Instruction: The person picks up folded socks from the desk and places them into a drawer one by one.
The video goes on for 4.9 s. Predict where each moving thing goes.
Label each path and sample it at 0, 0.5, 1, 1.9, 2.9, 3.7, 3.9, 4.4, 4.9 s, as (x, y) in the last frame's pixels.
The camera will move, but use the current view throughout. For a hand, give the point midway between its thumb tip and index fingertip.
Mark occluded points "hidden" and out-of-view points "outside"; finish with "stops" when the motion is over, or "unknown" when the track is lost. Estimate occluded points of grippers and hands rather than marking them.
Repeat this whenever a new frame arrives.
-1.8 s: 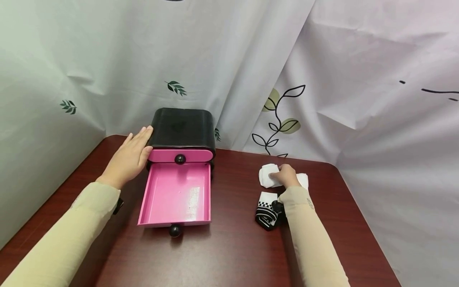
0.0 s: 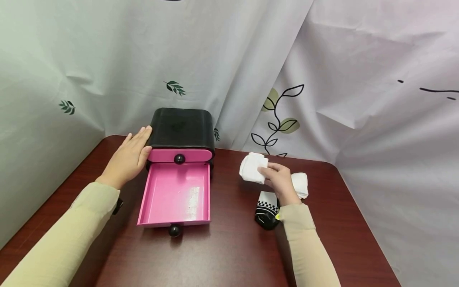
folded white sock: (254, 167) (240, 171) (218, 177) (178, 187) (164, 199) (161, 203) stops
right hand: (258, 167) (244, 169) (222, 175) (182, 187) (169, 194) (168, 195) (174, 194) (209, 192) (249, 190)

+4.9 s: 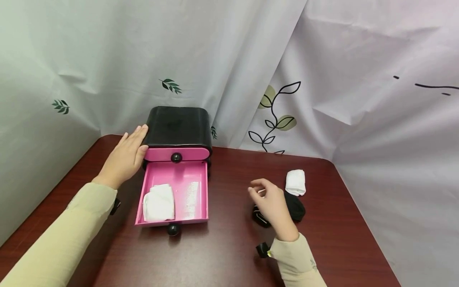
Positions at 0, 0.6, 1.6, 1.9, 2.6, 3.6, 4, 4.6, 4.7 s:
black and white checkered sock: (259, 214) (264, 207) (257, 206) (256, 208) (251, 208) (237, 193) (223, 189) (196, 191) (194, 191)
right hand: (247, 188) (273, 206) (264, 203) (262, 207) (256, 206) (244, 191) (231, 185) (203, 184) (200, 185)

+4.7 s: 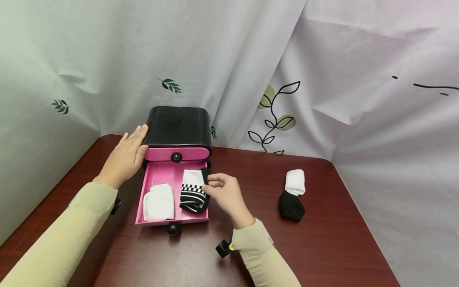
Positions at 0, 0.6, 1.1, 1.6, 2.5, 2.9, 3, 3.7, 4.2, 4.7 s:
right hand: (200, 184) (193, 185) (194, 187) (194, 188) (190, 205) (179, 228) (176, 234) (163, 240) (162, 239) (162, 231)

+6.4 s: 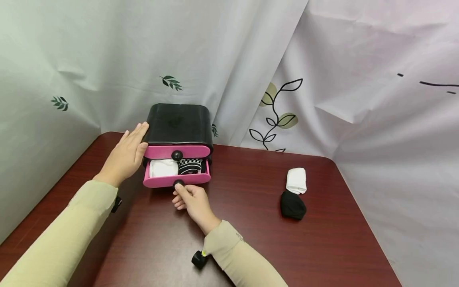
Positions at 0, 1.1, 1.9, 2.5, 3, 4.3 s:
pink drawer with black knob: hidden (178, 176) (178, 176) (179, 176) (179, 178) (177, 187)
right hand: (170, 191) (168, 175) (173, 184) (173, 184) (173, 186) (172, 209)

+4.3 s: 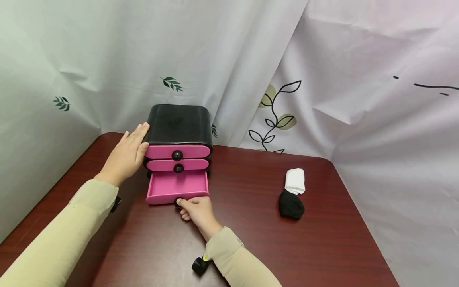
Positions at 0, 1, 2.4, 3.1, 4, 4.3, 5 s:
pink drawer with black knob: (178, 187) (177, 191) (177, 202) stops
right hand: (172, 208) (170, 214) (186, 233) (252, 181) (302, 176) (298, 181) (295, 182)

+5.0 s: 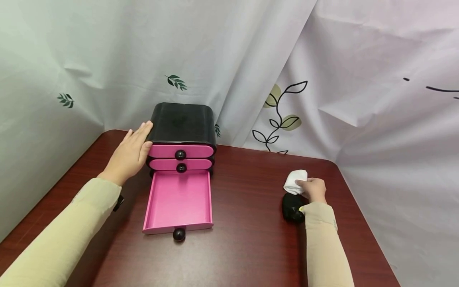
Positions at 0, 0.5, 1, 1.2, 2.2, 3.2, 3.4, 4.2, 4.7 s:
folded white sock: (296, 182) (291, 177) (282, 175) (276, 176) (237, 181) (189, 192) (178, 197) (166, 206) (166, 206)
right hand: (299, 184) (294, 178) (285, 176) (280, 176) (240, 181) (192, 192) (182, 197) (170, 207) (173, 203)

